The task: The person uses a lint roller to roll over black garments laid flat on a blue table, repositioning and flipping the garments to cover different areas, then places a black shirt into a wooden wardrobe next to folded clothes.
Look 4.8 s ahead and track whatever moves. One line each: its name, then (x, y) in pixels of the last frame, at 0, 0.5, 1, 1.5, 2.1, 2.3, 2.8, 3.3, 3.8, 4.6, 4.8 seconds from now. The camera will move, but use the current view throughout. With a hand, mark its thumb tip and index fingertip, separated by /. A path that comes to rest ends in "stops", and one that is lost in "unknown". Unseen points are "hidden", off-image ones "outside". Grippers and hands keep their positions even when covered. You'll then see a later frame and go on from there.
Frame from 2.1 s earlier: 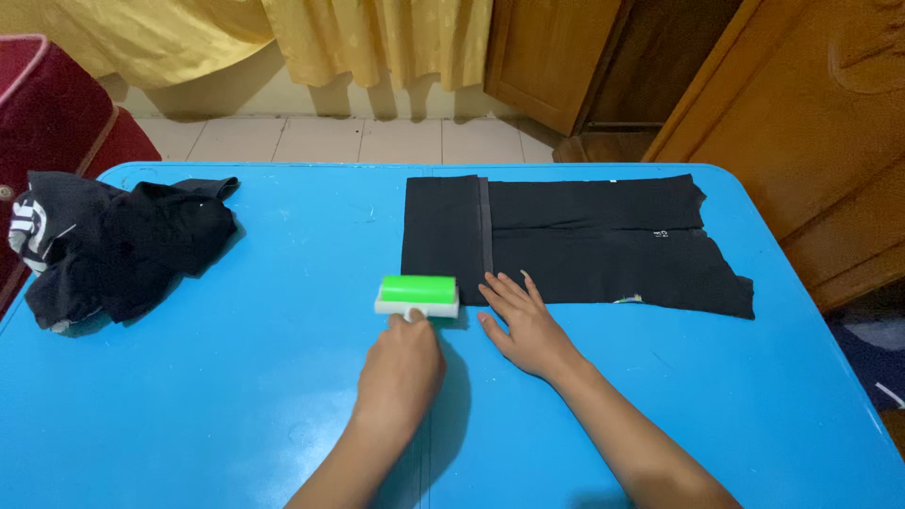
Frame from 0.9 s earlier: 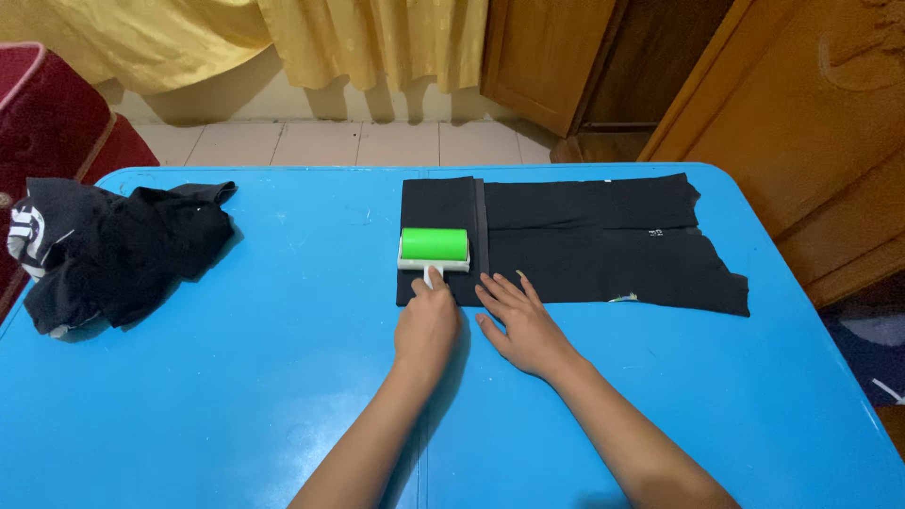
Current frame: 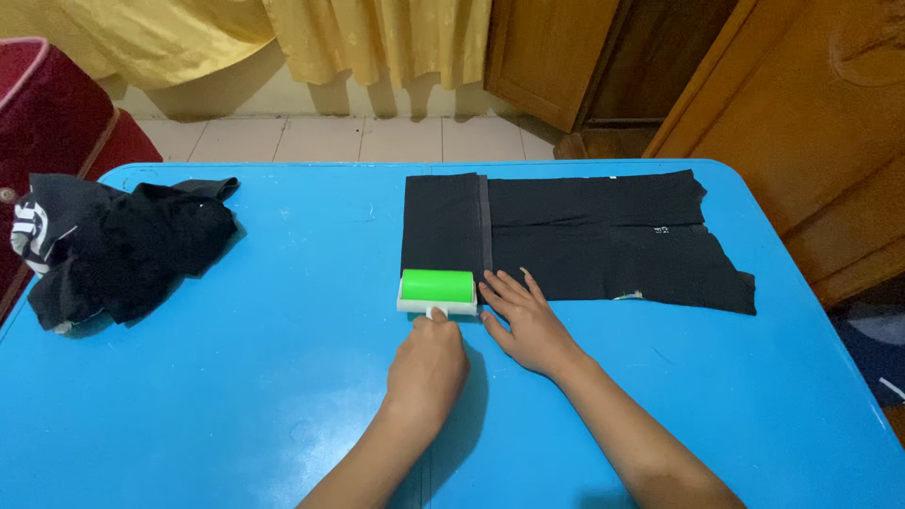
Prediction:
green and white lint roller: (437, 298) (436, 306) (435, 301) (468, 301) (469, 289) (472, 258) (474, 243) (474, 248) (474, 280) (472, 299) (472, 301)
left hand: (441, 337)/(428, 317) (440, 347)/(429, 330) (437, 338)/(425, 317) (461, 348)/(455, 314) (468, 335)/(458, 303) (474, 298)/(461, 267) (481, 283)/(464, 257) (479, 287)/(464, 260) (485, 324)/(478, 322) (480, 349)/(474, 345) (482, 356)/(475, 347)
right hand: (483, 316)/(481, 286) (484, 317)/(480, 285) (512, 292)/(517, 253) (528, 285)/(531, 258) stops

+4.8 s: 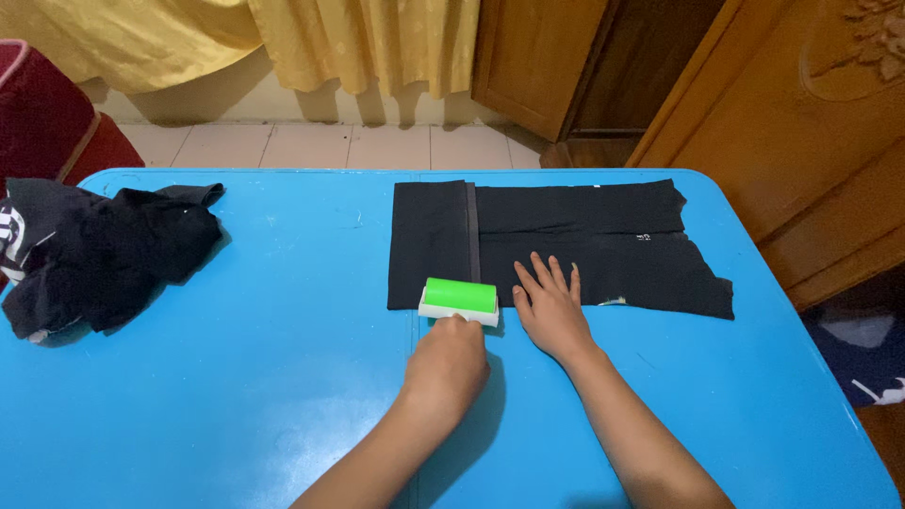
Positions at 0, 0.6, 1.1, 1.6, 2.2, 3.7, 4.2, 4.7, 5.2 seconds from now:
green and white lint roller: (460, 307) (342, 243) (335, 240) stops
folded black shirt: (557, 246) (557, 246) (557, 246) (560, 250) (565, 279) (583, 272) stops
left hand: (469, 361)/(462, 352) (347, 271)/(331, 251) (364, 270)/(351, 262) (402, 287)/(388, 301) (405, 305)/(384, 320) (524, 305)/(524, 283) (537, 332)/(539, 313) (554, 342)/(549, 324) (514, 278)/(502, 241)
right hand: (516, 290)/(518, 265) (496, 282)/(501, 251) (506, 243)/(514, 212) (537, 248)/(551, 221) (501, 269)/(513, 233) (524, 190)/(530, 184) (544, 226)/(550, 203) (546, 218)/(554, 191) (519, 239)/(524, 219)

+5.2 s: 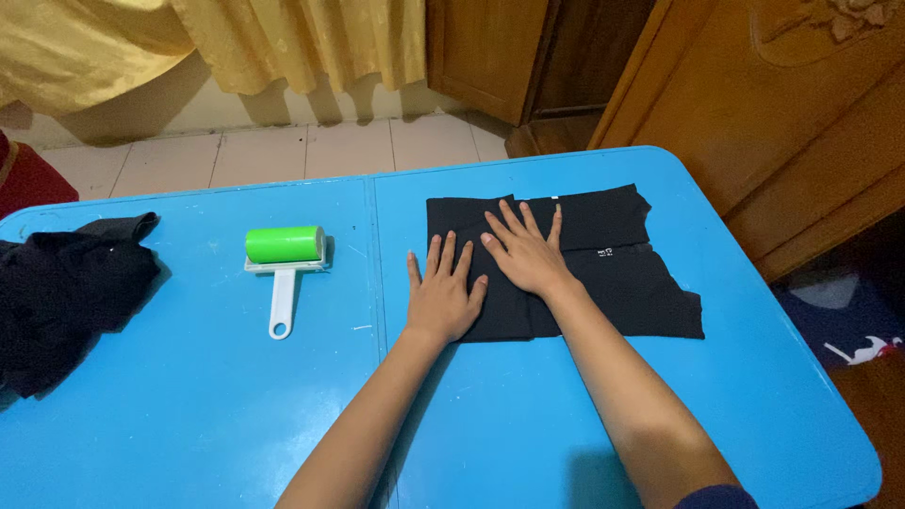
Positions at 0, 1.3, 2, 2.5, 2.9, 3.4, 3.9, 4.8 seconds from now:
green and white lint roller: (286, 264) (286, 264) (286, 264) (286, 264) (287, 266) (371, 246) (387, 206) (392, 232)
folded black shirt: (557, 266) (510, 236) (511, 239) (511, 239) (514, 248) (516, 260) stops
left hand: (483, 280)/(467, 242) (442, 254)/(415, 220) (467, 326)/(459, 283) (307, 291)/(254, 266) (302, 296)/(273, 291) (374, 274)/(367, 265) (400, 237)/(385, 222) (399, 267)/(390, 254)
right hand: (485, 239)/(488, 215) (486, 226)/(494, 197) (477, 238)/(474, 212) (468, 277)/(476, 238) (469, 293)/(479, 249) (463, 304)/(467, 259) (458, 313)/(457, 274) (459, 312)/(459, 272)

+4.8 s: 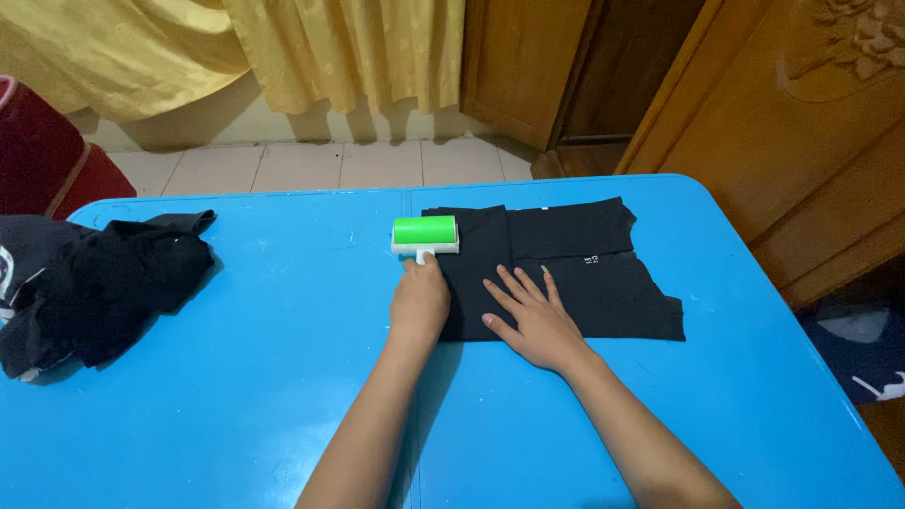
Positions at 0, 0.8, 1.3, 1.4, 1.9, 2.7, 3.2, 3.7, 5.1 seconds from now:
green and white lint roller: (426, 242) (426, 243) (453, 242) (452, 229) (453, 233) (456, 237) (457, 239) (490, 239) (491, 236)
left hand: (430, 275)/(422, 262) (431, 273)/(424, 264) (456, 275)/(450, 264) (456, 262)/(450, 250) (459, 267)/(450, 250) (460, 277)/(450, 253) (463, 272)/(453, 257) (494, 271)/(486, 257) (494, 266)/(487, 258)
right hand: (486, 320)/(487, 283) (488, 320)/(489, 284) (488, 319)/(488, 283) (487, 320)/(488, 284) (488, 320)/(489, 282) (489, 320)/(489, 283) (490, 321)/(491, 285) (554, 290)/(557, 261) (552, 295)/(553, 264)

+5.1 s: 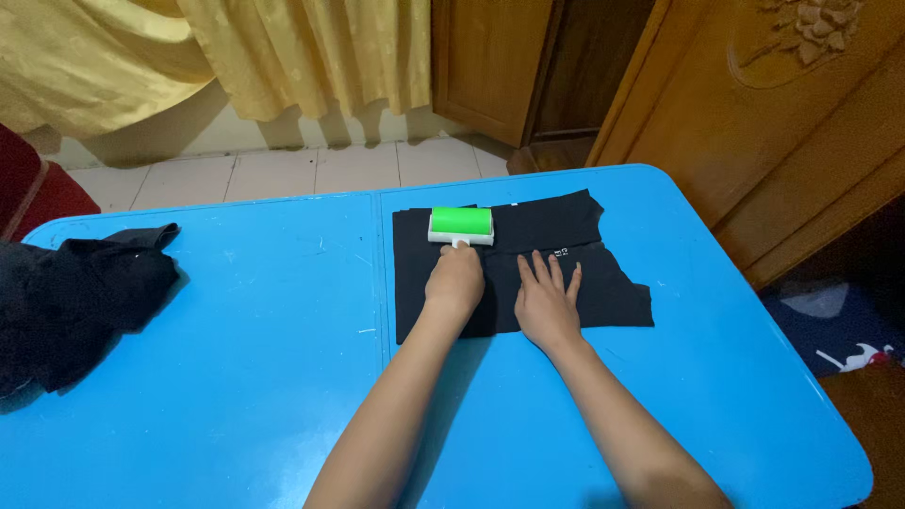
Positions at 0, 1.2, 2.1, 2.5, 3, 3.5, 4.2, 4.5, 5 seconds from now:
green and white lint roller: (461, 233) (398, 268) (399, 259) (400, 281) (400, 275) (403, 287) (430, 248) (434, 262) (435, 270)
left hand: (466, 264)/(458, 256) (403, 307)/(395, 290) (402, 297)/(395, 278) (407, 315)/(403, 309) (403, 313)/(399, 305) (415, 324)/(412, 321) (441, 290)/(427, 261) (445, 300)/(429, 274) (444, 309)/(432, 295)
right hand: (524, 289)/(524, 259) (463, 323)/(463, 286) (463, 325)/(463, 287) (463, 325)/(464, 288) (463, 325)/(462, 286) (486, 299)/(488, 274) (485, 302)/(492, 272) (485, 301)/(481, 270) (484, 303)/(482, 276)

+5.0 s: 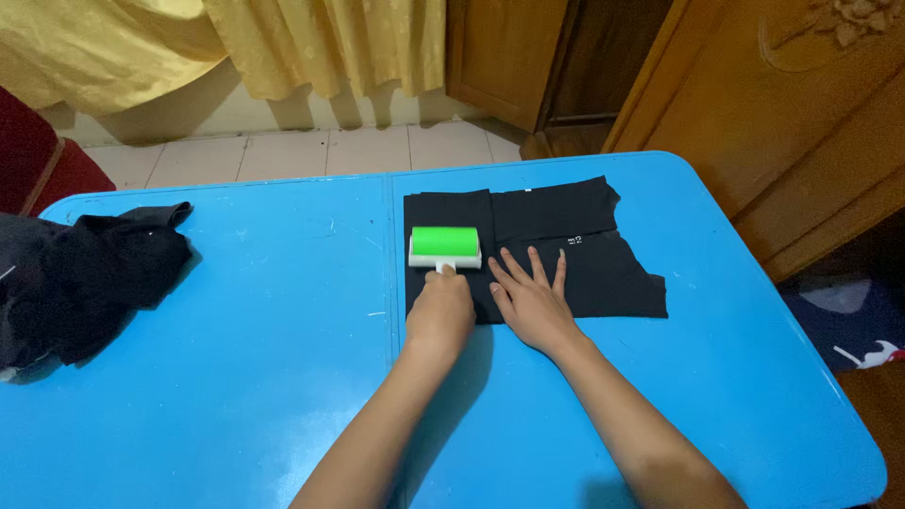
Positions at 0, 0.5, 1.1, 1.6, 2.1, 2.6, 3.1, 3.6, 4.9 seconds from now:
green and white lint roller: (445, 254) (446, 272) (461, 272) (477, 245) (479, 244) (479, 252) (480, 276) (478, 270) (438, 213)
folded black shirt: (529, 253) (529, 253) (529, 253) (529, 253) (529, 253) (529, 253) (529, 253) (529, 253) (522, 227)
left hand: (453, 294)/(442, 280) (460, 315)/(452, 312) (464, 314)/(457, 307) (481, 284)/(470, 260) (485, 285)/(472, 257) (484, 301)/(474, 278) (493, 330)/(482, 316) (481, 302)/(472, 286) (434, 254)/(419, 222)
right hand: (494, 289)/(493, 262) (495, 288)/(494, 261) (541, 265)/(549, 237) (541, 268)/(546, 244) (540, 268)/(546, 244) (540, 269)/(546, 244) (540, 268)/(546, 244) (541, 268)/(547, 233) (502, 272)/(490, 241)

